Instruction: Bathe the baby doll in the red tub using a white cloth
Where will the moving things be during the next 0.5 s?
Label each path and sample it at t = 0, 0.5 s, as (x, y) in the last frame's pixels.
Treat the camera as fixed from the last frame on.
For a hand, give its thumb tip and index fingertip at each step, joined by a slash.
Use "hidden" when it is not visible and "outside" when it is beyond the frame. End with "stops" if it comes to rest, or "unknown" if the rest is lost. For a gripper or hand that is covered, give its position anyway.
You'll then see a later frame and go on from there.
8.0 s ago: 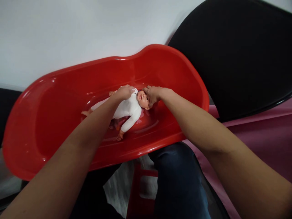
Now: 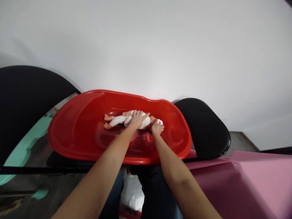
right hand: (158, 120)/(159, 121) (153, 120)/(153, 118)

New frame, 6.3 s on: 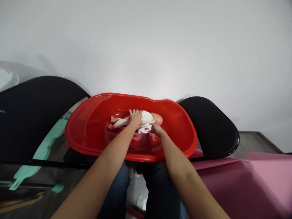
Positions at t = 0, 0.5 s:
white cloth with yellow mark: (146, 127) (144, 120)
right hand: (150, 123)/(148, 123) (143, 121)/(142, 119)

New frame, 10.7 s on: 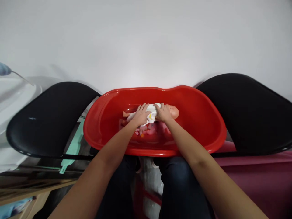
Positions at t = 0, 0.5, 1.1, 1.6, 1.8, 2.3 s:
white cloth with yellow mark: (150, 117) (144, 124) (134, 113) (130, 112) (128, 111) (133, 113)
left hand: (146, 118)/(150, 113) (150, 121)/(151, 121) (134, 115)/(136, 112) (130, 116)/(132, 110) (129, 114)/(130, 109) (134, 116)/(137, 113)

